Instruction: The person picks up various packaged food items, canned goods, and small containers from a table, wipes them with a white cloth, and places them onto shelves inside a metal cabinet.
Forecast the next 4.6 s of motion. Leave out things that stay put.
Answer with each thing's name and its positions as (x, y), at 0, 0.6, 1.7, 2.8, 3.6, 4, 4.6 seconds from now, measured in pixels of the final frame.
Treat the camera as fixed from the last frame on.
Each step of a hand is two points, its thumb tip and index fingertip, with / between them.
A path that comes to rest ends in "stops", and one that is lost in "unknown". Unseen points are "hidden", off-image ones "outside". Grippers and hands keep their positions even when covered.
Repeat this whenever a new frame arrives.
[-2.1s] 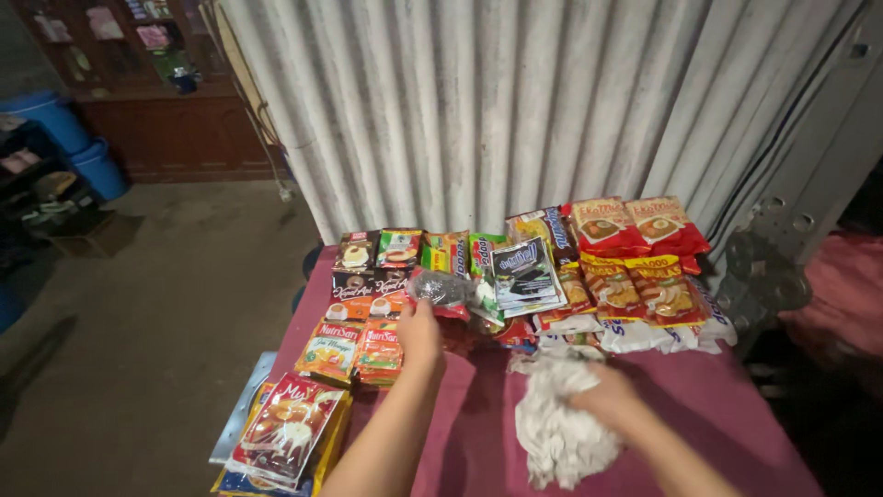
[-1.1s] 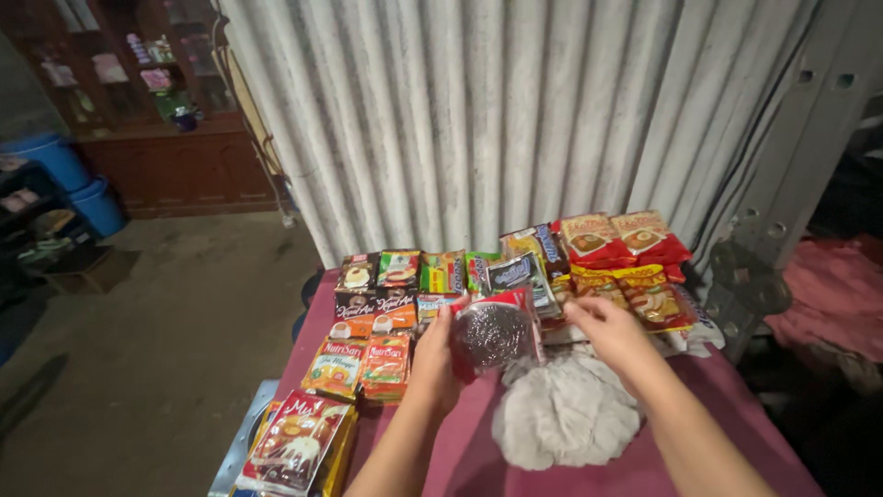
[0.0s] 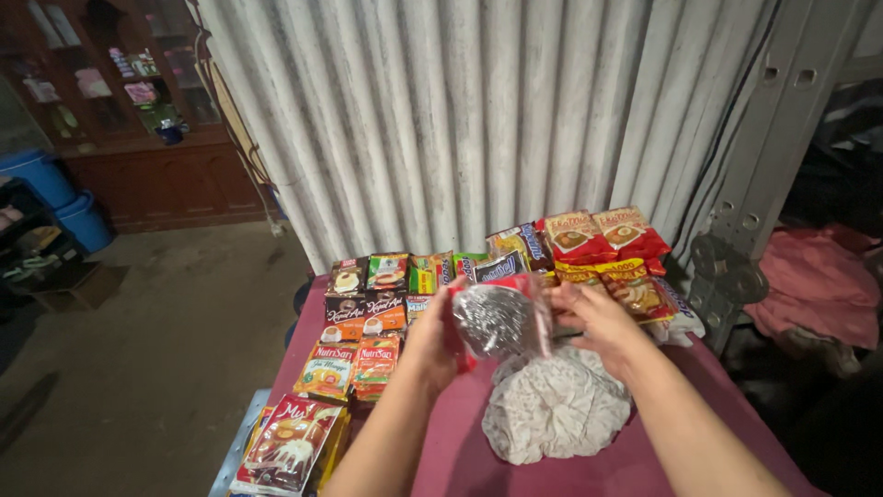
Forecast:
steel wool scourer in red and clear packet: (497, 319) hidden (519, 308) outside outside outside outside
white cloth: (556, 405) (526, 321) (572, 301) hidden hidden hidden hidden
left hand: (443, 289)/(467, 278) (481, 287)/(495, 283) (481, 278)/(510, 262) outside outside outside outside
right hand: (569, 293)/(558, 304) (537, 324)/(545, 303) (589, 333)/(586, 296) outside outside outside outside

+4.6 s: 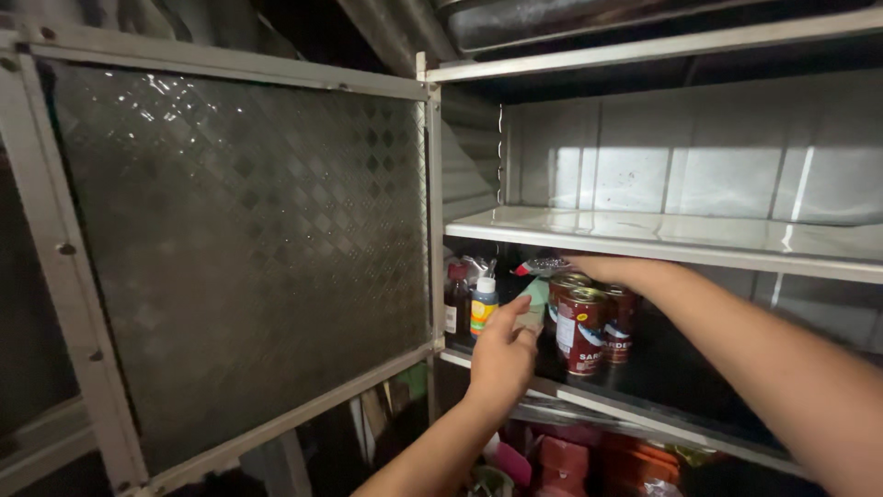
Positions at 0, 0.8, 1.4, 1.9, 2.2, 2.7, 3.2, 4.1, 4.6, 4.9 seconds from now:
steel wool scourer in red and clear packet: (546, 266) (524, 262) (523, 263) (533, 267) (533, 267) hidden hidden hidden hidden hidden
left hand: (528, 330)/(527, 297) (525, 334)/(526, 309) (516, 336)/(519, 313) (517, 334)/(522, 312) (532, 364)/(539, 342) outside unknown
right hand: (560, 259)/(566, 272) (530, 272)/(535, 273) (528, 262)/(542, 270) (569, 266)/(567, 265) (592, 307)/(589, 308) outside unknown

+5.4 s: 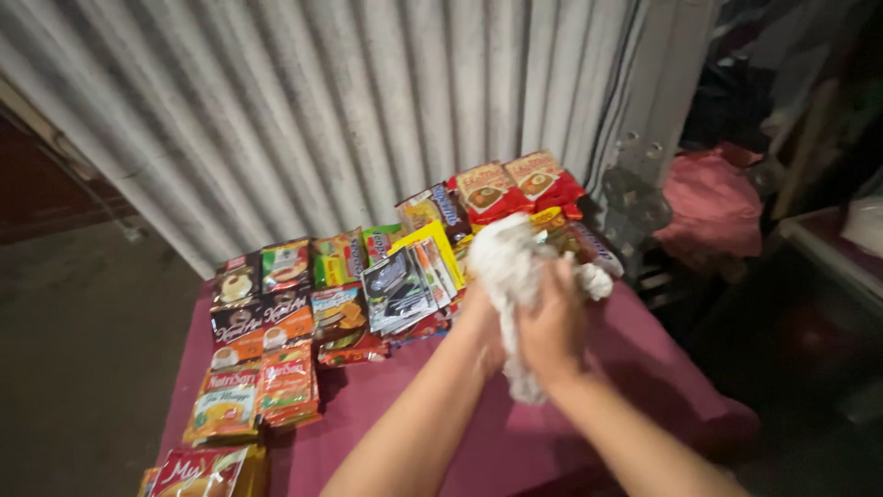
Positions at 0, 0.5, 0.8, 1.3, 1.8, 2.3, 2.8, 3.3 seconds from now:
white cloth: (513, 283) (613, 282) (588, 279) (547, 308) (536, 284) (612, 300) (579, 336) (601, 355)
green and white triangular pack: (465, 286) (541, 285) (527, 261) (526, 296) (529, 294) (532, 292) (544, 315) (663, 215)
left hand: (524, 256)/(550, 259) (526, 256)/(549, 253) (515, 235)/(537, 254) (521, 264)/(531, 283) (509, 234)/(543, 236) (523, 260)/(546, 257) (529, 258)/(559, 269) (607, 180)/(642, 194)
right hand: (520, 294)/(538, 261) (625, 236)/(636, 226) (601, 232)/(602, 226) (557, 256)/(567, 232) (541, 296)/(545, 264) (626, 248)/(639, 230) (567, 266)/(575, 262) (677, 222)/(662, 206)

